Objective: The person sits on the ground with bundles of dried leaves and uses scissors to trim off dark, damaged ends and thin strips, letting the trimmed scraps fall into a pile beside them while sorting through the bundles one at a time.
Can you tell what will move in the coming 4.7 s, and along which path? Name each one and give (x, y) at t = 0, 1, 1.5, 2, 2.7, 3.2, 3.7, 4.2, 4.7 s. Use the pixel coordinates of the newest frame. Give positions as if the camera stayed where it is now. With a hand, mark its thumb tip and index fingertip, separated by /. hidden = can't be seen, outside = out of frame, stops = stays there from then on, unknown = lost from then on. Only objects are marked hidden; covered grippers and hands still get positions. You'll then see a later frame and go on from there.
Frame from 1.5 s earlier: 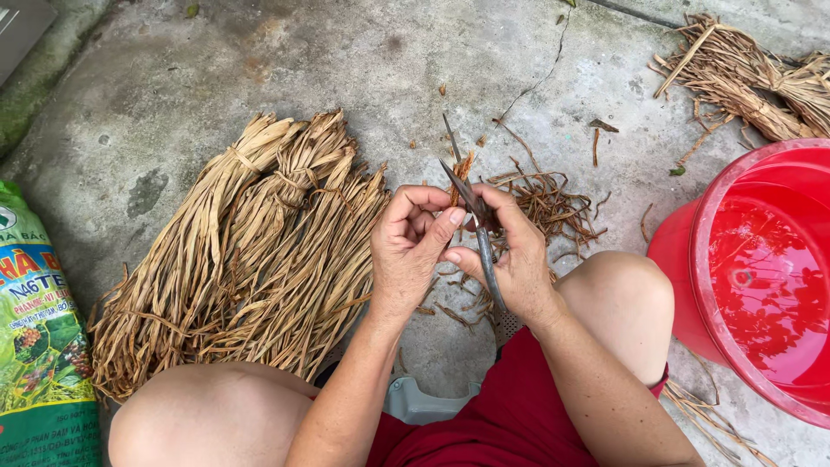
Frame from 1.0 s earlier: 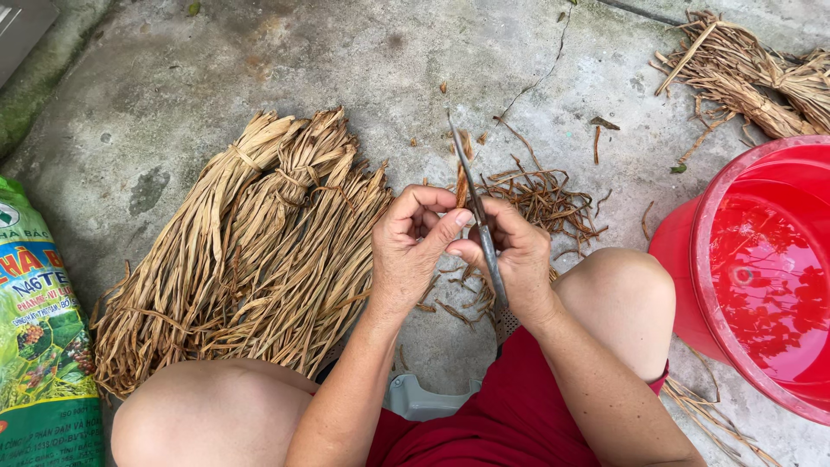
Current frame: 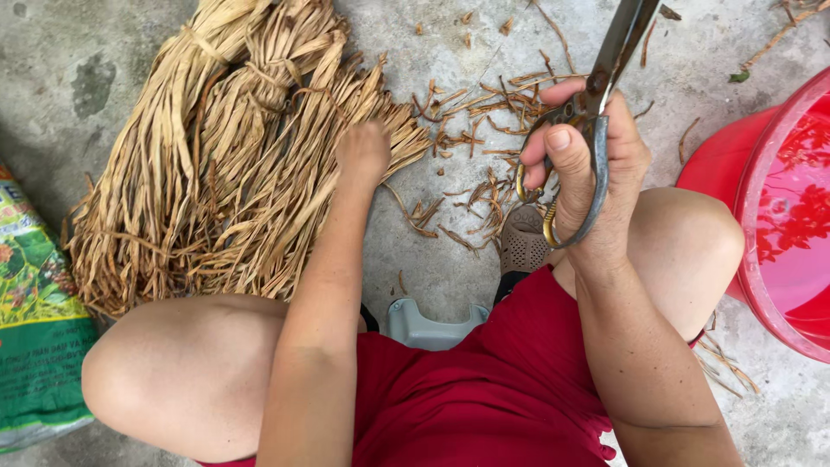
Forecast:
metal scissors: (590, 106) (510, 112) (485, 133) (496, 127) (518, 123) (574, 116) (566, 115) (546, 112) (500, 120)
small bunch of dried leaf strips: (367, 136) (429, 109) (421, 119) (442, 121) (395, 92) (360, 69) (365, 157) (381, 108) (374, 95)
left hand: (388, 132)/(382, 133) (430, 111)/(437, 91) (443, 102)/(438, 89) (457, 109)/(458, 102) (400, 82)/(407, 65) (380, 66)/(366, 82) (380, 159)/(368, 147) (394, 115)/(389, 108) (399, 99)/(391, 85)
right hand: (554, 124)/(551, 106) (468, 150)/(510, 82) (440, 175)/(491, 99) (445, 165)/(505, 95) (470, 145)/(500, 107) (531, 130)/(542, 108) (524, 131)/(533, 112) (505, 134)/(520, 108) (464, 159)/(500, 100)

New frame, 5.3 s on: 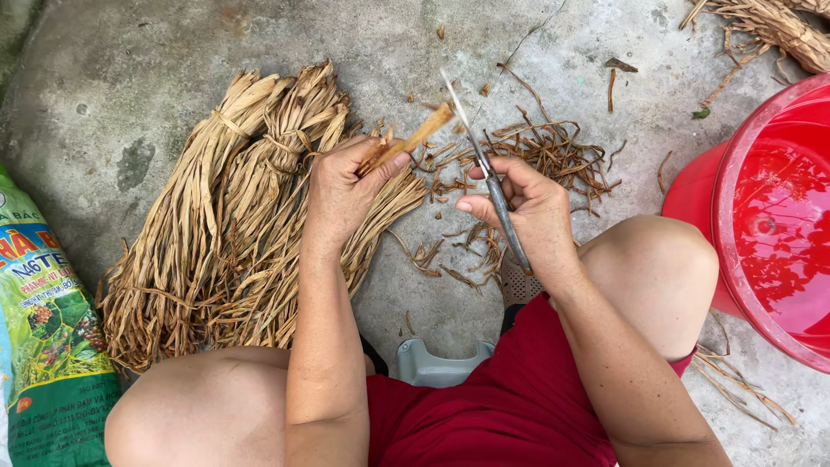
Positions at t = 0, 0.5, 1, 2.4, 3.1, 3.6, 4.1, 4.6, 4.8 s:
metal scissors: (488, 174) (482, 166) (475, 170) (512, 160) (494, 162) (458, 168) (449, 174) stops
small bunch of dried leaf strips: (383, 156) (421, 178) (432, 176) (377, 211) (376, 208) (356, 183) (373, 164) (390, 159) (389, 158)
left hand: (406, 161)/(398, 148) (439, 167)/(452, 166) (452, 176)/(463, 182) (396, 225)/(382, 209) (395, 208)/(383, 197) (363, 170)/(365, 161) (383, 153)/(389, 142) (396, 153)/(406, 153) (409, 163)/(406, 156)
right hand: (463, 204)/(474, 170) (448, 204)/(486, 148) (439, 205)/(481, 154) (481, 180)/(493, 159) (465, 180)/(476, 159) (432, 194)/(445, 166) (423, 207)/(449, 156) (427, 205)/(441, 165) (425, 206)/(441, 164)

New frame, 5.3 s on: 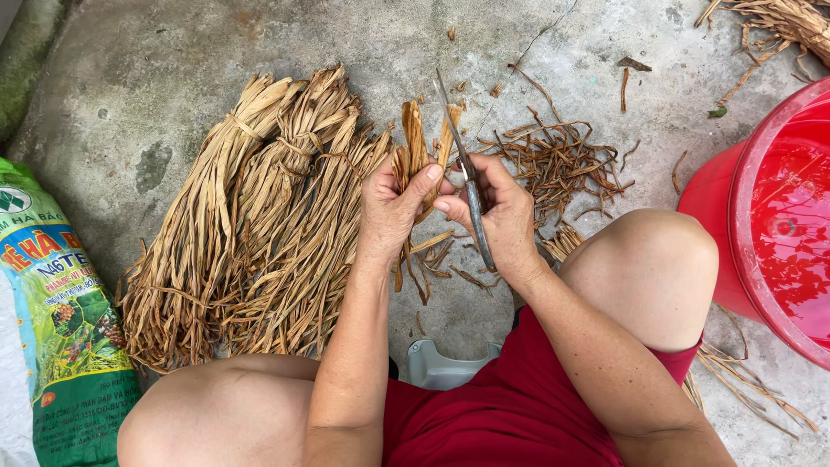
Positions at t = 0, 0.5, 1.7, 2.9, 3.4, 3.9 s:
metal scissors: (467, 171) (468, 187) (496, 161) (554, 143) (510, 158) (464, 171)
small bunch of dried leaf strips: (415, 169) (400, 162) (339, 162) (420, 242) (399, 167) (395, 167)
left hand: (435, 168)/(434, 166) (415, 160)/(417, 155) (351, 153)/(357, 154) (421, 243)/(423, 234) (416, 152)/(418, 155) (420, 162)/(416, 153)
right hand: (438, 202)/(454, 165) (439, 222)/(452, 180) (469, 178)/(472, 167) (536, 159)/(524, 155) (473, 178)/(489, 153) (437, 203)/(461, 163)

